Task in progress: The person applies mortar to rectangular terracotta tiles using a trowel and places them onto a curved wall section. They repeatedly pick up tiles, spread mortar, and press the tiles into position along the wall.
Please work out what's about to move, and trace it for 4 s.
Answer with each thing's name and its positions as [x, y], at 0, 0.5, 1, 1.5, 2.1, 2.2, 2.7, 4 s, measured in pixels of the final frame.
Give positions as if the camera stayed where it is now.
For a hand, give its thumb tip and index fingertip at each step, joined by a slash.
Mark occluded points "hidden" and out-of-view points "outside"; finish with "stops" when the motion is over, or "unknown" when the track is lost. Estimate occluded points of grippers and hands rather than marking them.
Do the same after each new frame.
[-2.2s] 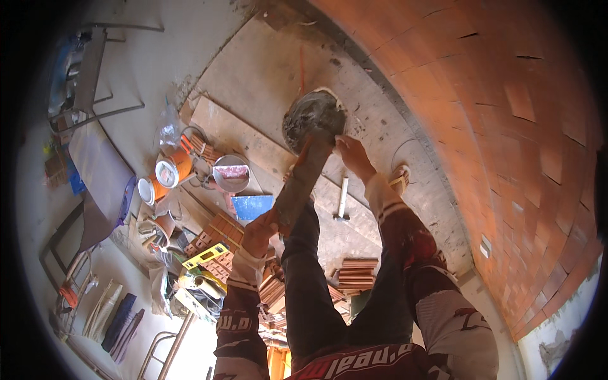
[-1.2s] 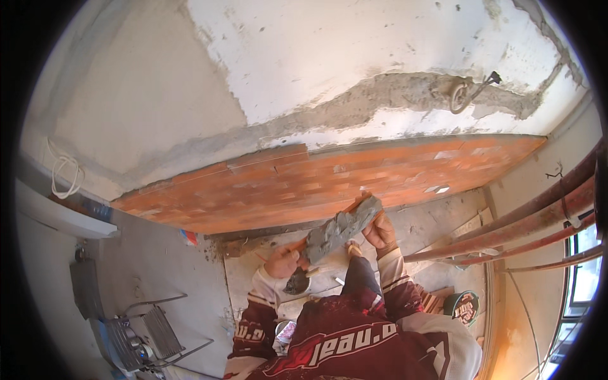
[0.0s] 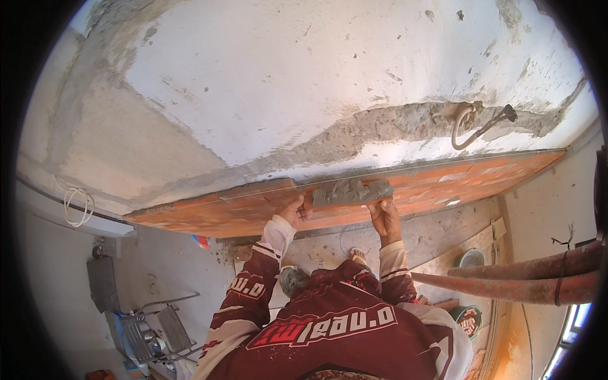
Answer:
rectangular terracotta tile with mortar: [349, 193] [344, 188] [334, 181] [334, 178] stops
left hand: [300, 197]/[303, 199] [297, 190]/[297, 184] [295, 196]/[296, 188] [296, 187]/[295, 180] stops
right hand: [383, 202]/[380, 186] [380, 197]/[379, 184] [375, 181]/[372, 177] [371, 173]/[366, 176] [372, 179]/[378, 177] [371, 179]/[377, 176] [367, 183]/[378, 177] [372, 183]/[379, 177]

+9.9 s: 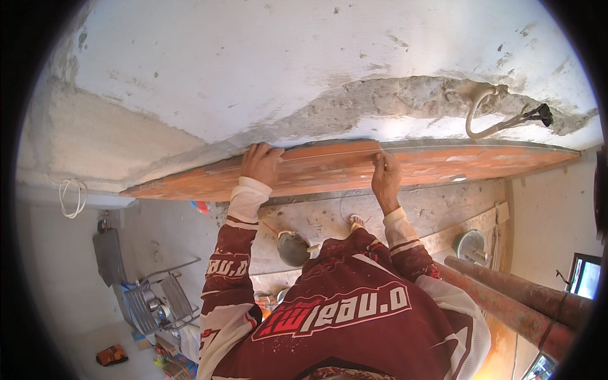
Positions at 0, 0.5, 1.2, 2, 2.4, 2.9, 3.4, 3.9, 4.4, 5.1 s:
left hand: [277, 159]/[281, 152] [269, 164]/[274, 150] [300, 261]/[300, 256] [288, 294]/[288, 294] [296, 305]/[296, 304] [305, 304]/[302, 301] [289, 286]/[291, 288] [218, 182]/[216, 174] [214, 164]/[214, 156] [214, 164]/[216, 157]
right hand: [380, 155]/[378, 152] [378, 159]/[379, 151] [378, 156]/[379, 153] [373, 168]/[379, 157] [306, 228]/[305, 220] [298, 218]/[298, 209] [285, 152]/[283, 147] [287, 148]/[287, 144] [285, 149]/[285, 147] [287, 145]/[282, 148]

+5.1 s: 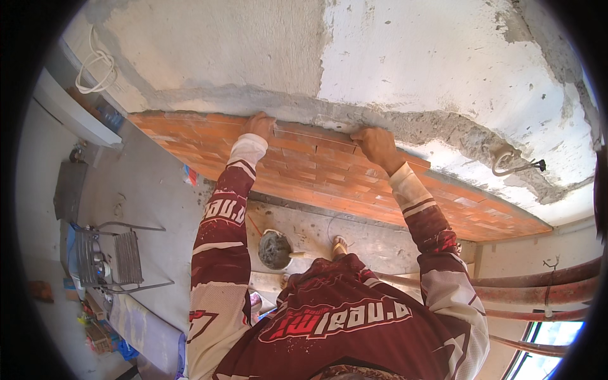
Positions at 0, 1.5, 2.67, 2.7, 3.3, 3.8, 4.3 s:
left hand: [269, 126]/[273, 121] [267, 124]/[268, 117] [298, 319]/[297, 318] [299, 317]/[297, 317] [271, 323]/[276, 326] [239, 290]/[241, 292] [254, 272]/[254, 276]
right hand: [361, 137]/[354, 138] [367, 141]/[363, 140] [351, 253]/[354, 258] [348, 252]/[353, 255] [346, 281]/[357, 279] [340, 283]/[352, 289] [349, 264]/[352, 264]

